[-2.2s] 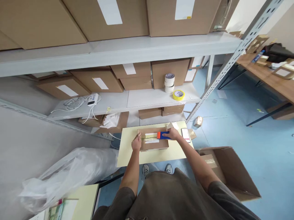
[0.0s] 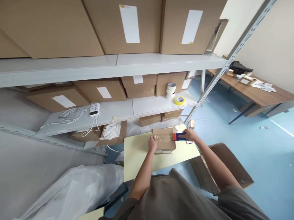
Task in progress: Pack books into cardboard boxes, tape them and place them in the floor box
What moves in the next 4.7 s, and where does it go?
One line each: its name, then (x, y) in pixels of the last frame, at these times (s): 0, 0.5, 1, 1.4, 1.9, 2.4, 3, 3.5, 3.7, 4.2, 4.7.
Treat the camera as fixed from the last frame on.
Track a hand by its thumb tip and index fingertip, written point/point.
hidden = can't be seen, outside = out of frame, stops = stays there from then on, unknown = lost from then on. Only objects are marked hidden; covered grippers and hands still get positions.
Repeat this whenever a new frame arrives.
small cardboard box with white labels: (164, 141) (156, 140) (149, 142) (159, 145) (162, 143) (155, 141) (143, 143) (154, 141) (157, 141) (162, 138) (161, 138)
blue and orange tape dispenser: (180, 136) (165, 137) (150, 138) (157, 141) (184, 141) (174, 137) (142, 136) (150, 135) (156, 132) (184, 132) (176, 138)
left hand: (154, 136)/(154, 136) (146, 135)/(147, 136) (137, 136)/(136, 138) (146, 140)/(146, 143) (151, 138)/(150, 141) (142, 139)/(141, 141) (136, 134)/(137, 136) unknown

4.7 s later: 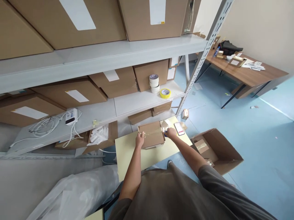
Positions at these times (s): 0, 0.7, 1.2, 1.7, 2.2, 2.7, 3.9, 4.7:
small cardboard box with white labels: (152, 135) (151, 135) (147, 137) (144, 138) stops
blue and orange tape dispenser: (166, 133) (174, 141) stops
left hand: (143, 132)/(144, 135) (143, 132)/(143, 135) (139, 135)/(140, 136) (141, 151)/(140, 150) (140, 141)/(136, 136) (164, 122)/(162, 120) (168, 120)/(168, 119) (167, 120)/(165, 121)

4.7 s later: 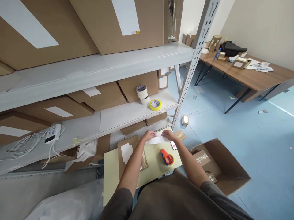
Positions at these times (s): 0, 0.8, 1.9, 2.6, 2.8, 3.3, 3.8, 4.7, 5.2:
white adhesive label: (152, 140) hidden (119, 155) (128, 153) (129, 153) (134, 153) (139, 162) (100, 164) (65, 184)
label backing paper: hidden hidden hidden hidden hidden hidden (143, 154) (137, 152) (90, 160)
stack of white labels: (163, 138) (157, 142) (159, 138) stops
right hand: (161, 135)/(163, 136) (146, 143)/(147, 144) (128, 162)/(130, 163) (137, 158)/(139, 160) (139, 158)/(141, 159) (141, 160)/(143, 161) (142, 163)/(143, 164) (138, 154)/(143, 154) (88, 159)/(95, 157)

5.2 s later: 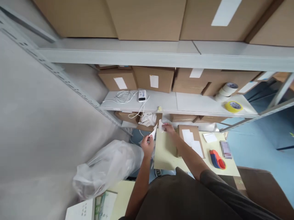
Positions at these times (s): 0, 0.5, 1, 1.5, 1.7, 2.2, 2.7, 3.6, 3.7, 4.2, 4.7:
small cardboard box with white labels: (191, 141) (191, 141) (191, 141) (191, 141) (191, 141) (191, 141) (173, 138) (233, 150) (247, 160) (274, 184) (256, 185)
white adhesive label: (153, 133) (151, 132) (187, 140) (186, 147) (185, 146) (184, 145) hidden hidden hidden hidden hidden
left hand: (151, 136)/(152, 136) (153, 139)/(154, 140) (184, 144)/(180, 142) (182, 149)/(182, 149) (181, 149)/(180, 148) (188, 149)/(185, 141) (173, 147)/(168, 141) (255, 165)/(249, 151) (281, 175)/(273, 161) outside outside
right hand: (162, 123)/(164, 125) (162, 130)/(161, 135) (189, 143)/(190, 147) (187, 151)/(189, 146) (188, 151)/(189, 147) (204, 150)/(202, 147) (185, 148)/(182, 148) (280, 184)/(269, 175) outside outside outside

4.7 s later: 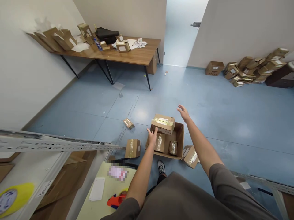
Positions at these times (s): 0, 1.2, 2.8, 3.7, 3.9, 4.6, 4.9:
blue and orange tape dispenser: (117, 200) (117, 200) hidden outside outside outside outside
left hand: (154, 128)/(145, 128) outside outside unknown
right hand: (176, 108)/(177, 104) outside unknown

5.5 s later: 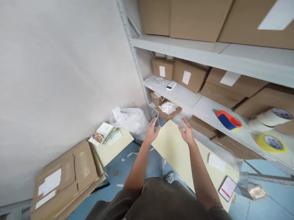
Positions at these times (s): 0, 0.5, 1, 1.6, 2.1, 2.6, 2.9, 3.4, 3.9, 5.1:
white book with illustrated cover: (101, 133) (101, 133) (101, 133) (101, 134) (103, 136) (94, 137) (95, 134) (134, 129) (181, 140) (181, 129)
left hand: (159, 126)/(158, 118) (106, 142)/(104, 134) (75, 156)/(73, 150) (91, 141)/(90, 137) (93, 143)/(93, 141) (84, 145)/(86, 144) (82, 144)/(88, 137) (119, 137)/(125, 129) (165, 142)/(170, 134) (170, 124)/(178, 119)
right hand: (179, 126)/(180, 118) (122, 137)/(122, 130) (95, 144)/(96, 137) (105, 140)/(105, 136) (104, 144)/(105, 139) unknown

